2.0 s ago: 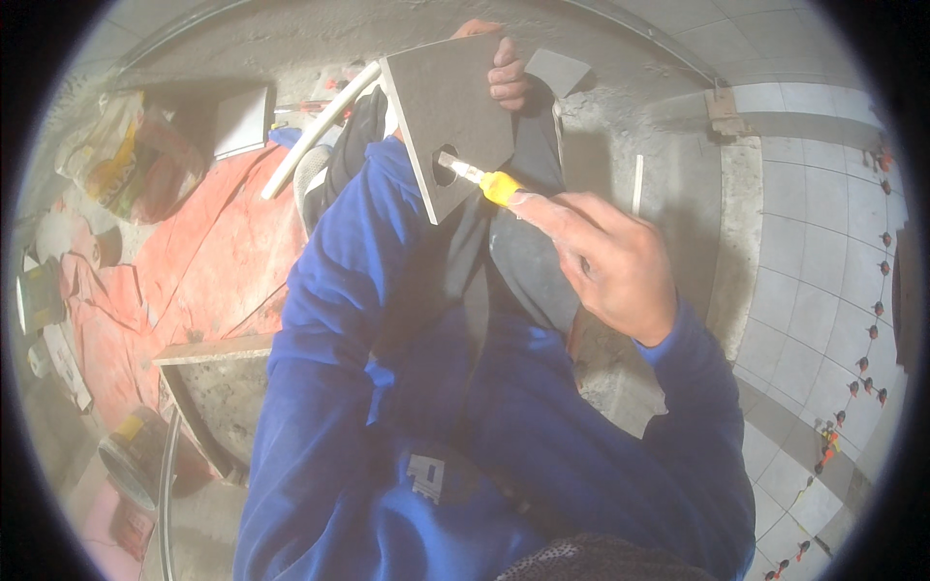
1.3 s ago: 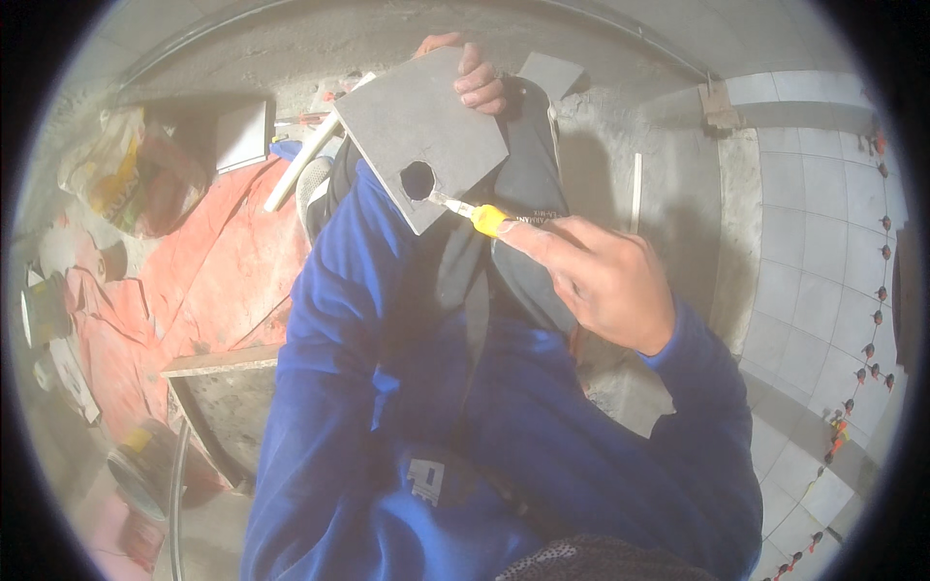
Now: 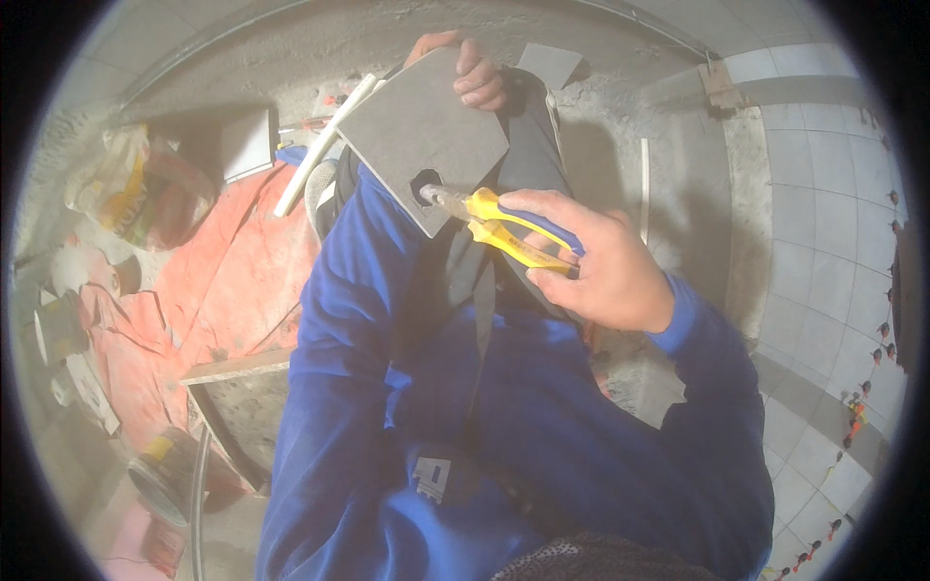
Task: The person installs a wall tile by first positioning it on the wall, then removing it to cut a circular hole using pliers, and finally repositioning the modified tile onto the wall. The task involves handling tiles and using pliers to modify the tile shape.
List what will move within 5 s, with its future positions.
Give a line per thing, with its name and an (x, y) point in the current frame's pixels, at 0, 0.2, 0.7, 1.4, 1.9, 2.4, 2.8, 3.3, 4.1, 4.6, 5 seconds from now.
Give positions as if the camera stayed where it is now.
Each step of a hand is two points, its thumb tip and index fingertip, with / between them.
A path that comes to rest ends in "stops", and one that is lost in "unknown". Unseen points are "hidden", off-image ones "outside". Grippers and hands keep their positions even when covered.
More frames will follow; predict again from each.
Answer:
grey square tile with round hole: (423, 138) (422, 139) (421, 141) (422, 142) (421, 152) (418, 160) (409, 147) (409, 153) (361, 152) (464, 259) (458, 268)
yellow and blue handled pliers: (491, 218) (486, 218) (488, 230) (479, 243) (468, 249) (473, 253) (482, 238) (480, 241) (545, 234) (546, 135) (551, 127)
left hand: (452, 38)/(457, 72) (453, 39)/(455, 74) (444, 40)/(446, 77) (445, 40)/(446, 76) (401, 51)/(444, 72) (399, 115)/(387, 107) (393, 111)/(368, 107) (392, 120)/(358, 120) (306, 153)/(286, 131) (453, 313)/(446, 324) (450, 325)/(463, 348)
right hand: (540, 271)/(506, 199) (529, 281)/(506, 204) (514, 294)/(513, 217) (512, 298)/(502, 226) (514, 310)/(486, 257) (505, 303)/(489, 237) (505, 296)/(499, 230) (502, 303)/(498, 233) (540, 295)/(546, 219) (537, 179)/(491, 143) (565, 184)/(475, 136)

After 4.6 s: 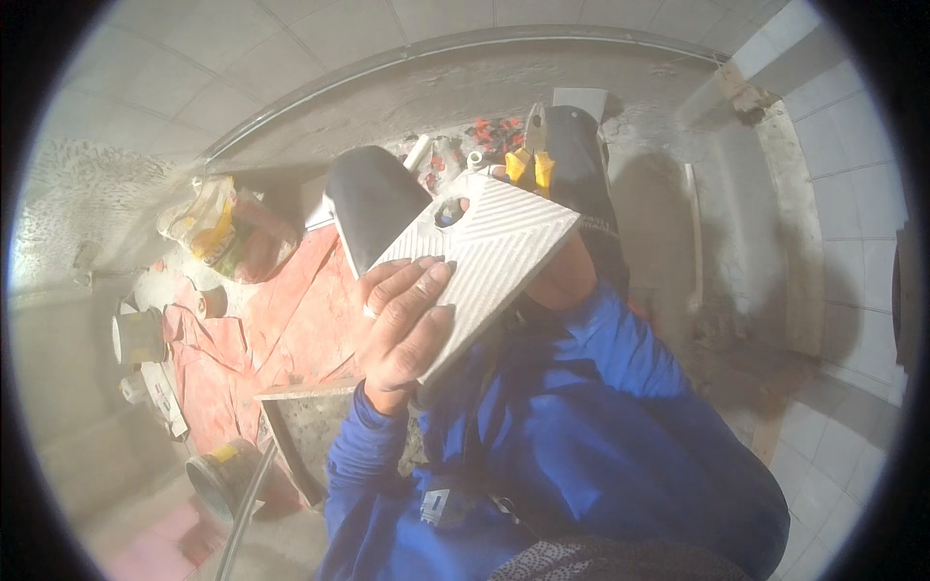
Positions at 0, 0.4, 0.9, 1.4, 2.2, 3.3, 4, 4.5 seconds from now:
grey square tile with round hole: (465, 266) (454, 269) (418, 233) (402, 205) (333, 201) (257, 239) (151, 363) hidden
yellow and blue handled pliers: (530, 163) (518, 153) (501, 135) (505, 138) (484, 151) (334, 144) (132, 217) hidden
left hand: (456, 308)/(437, 306) (459, 321)/(456, 329) (398, 295)/(343, 260) (420, 271)/(407, 236) (320, 229)/(319, 217) (261, 251)/(262, 244) (137, 391)/(166, 375) unknown
right hand: (525, 199)/(491, 177) (529, 195)/(468, 172) (485, 185)/(451, 172) (480, 189)/(459, 163) (476, 185)/(468, 165) (338, 151)/(346, 158) (153, 206)/(120, 229) unknown

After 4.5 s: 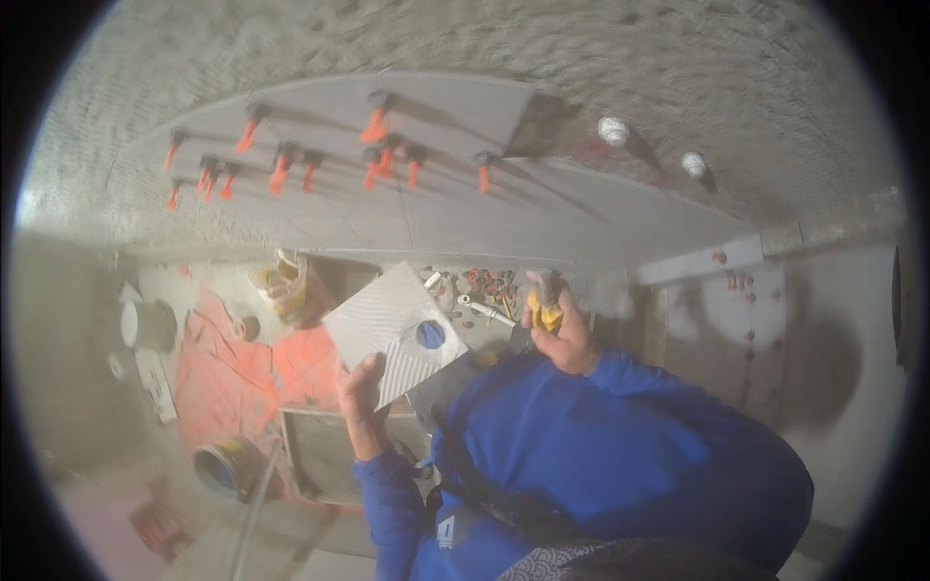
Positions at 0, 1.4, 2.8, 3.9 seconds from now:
grey square tile with round hole: (394, 333) (502, 177) (513, 139) (501, 152)
yellow and blue handled pliers: (545, 308) (619, 214) hidden hidden
left hand: (371, 355)/(363, 325) (420, 189)/(404, 114) (438, 124)/(441, 101) (426, 128)/(460, 121)
right hand: (531, 331)/(525, 289) (580, 198)/(597, 184) (542, 167)/(571, 158) (529, 184)/(560, 172)

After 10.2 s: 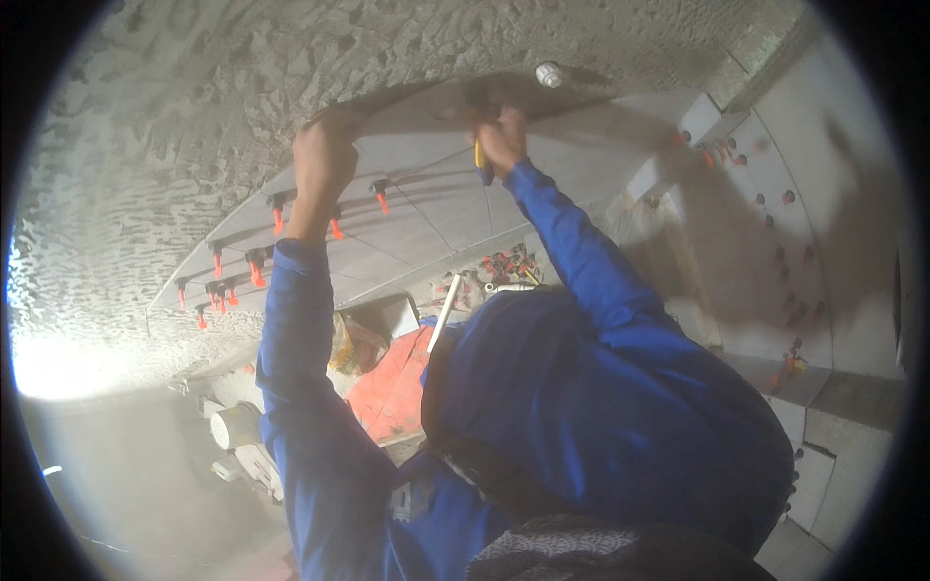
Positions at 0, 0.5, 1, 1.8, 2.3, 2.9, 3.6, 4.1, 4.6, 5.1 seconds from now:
grey square tile with round hole: (413, 113) (406, 116) (403, 116) (415, 105) (418, 104) (409, 104) (400, 99) (398, 92) (401, 94) (407, 106)
yellow and blue handled pliers: (480, 147) (472, 150) (475, 146) (483, 136) (485, 132) (476, 142) (465, 136) (465, 135) (464, 131) (480, 144)
left hand: (346, 130)/(357, 116) (331, 137)/(349, 119) (331, 132)/(347, 114) (349, 117)/(356, 108) (353, 108)/(353, 106) (344, 116)/(351, 108) (333, 111)/(337, 103) (327, 103)/(329, 101) (337, 102)/(337, 100) (340, 108)/(353, 90)
right hand: (469, 116)/(472, 114) (465, 122)/(469, 119) (465, 115)/(466, 113) (465, 104)/(476, 109) (469, 98)/(483, 102) (459, 103)/(468, 117) (442, 107)/(458, 105) (445, 92)/(457, 82) (460, 98)/(459, 102) (467, 107)/(468, 108)

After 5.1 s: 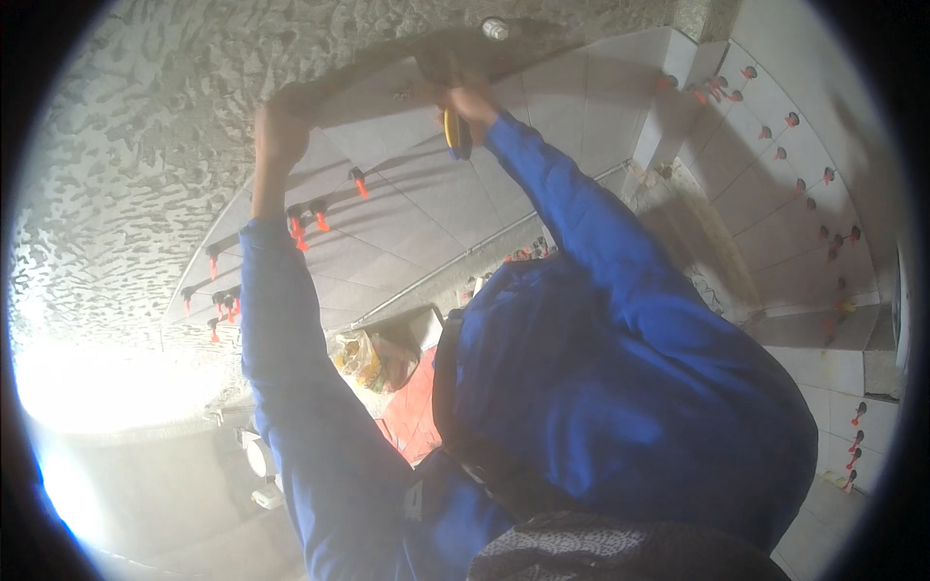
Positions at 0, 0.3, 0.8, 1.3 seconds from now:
grey square tile with round hole: (371, 94) (376, 111) (384, 162) (422, 372)
yellow and blue handled pliers: (452, 119) (457, 137) (473, 169) (490, 278)
left hand: (308, 106)/(317, 89) (314, 122)/(314, 108) (353, 167)/(311, 133) (406, 380)/(398, 385)
right hand: (430, 85)/(434, 88) (431, 103)/(436, 102) (447, 137)/(453, 133) (468, 281)/(472, 279)

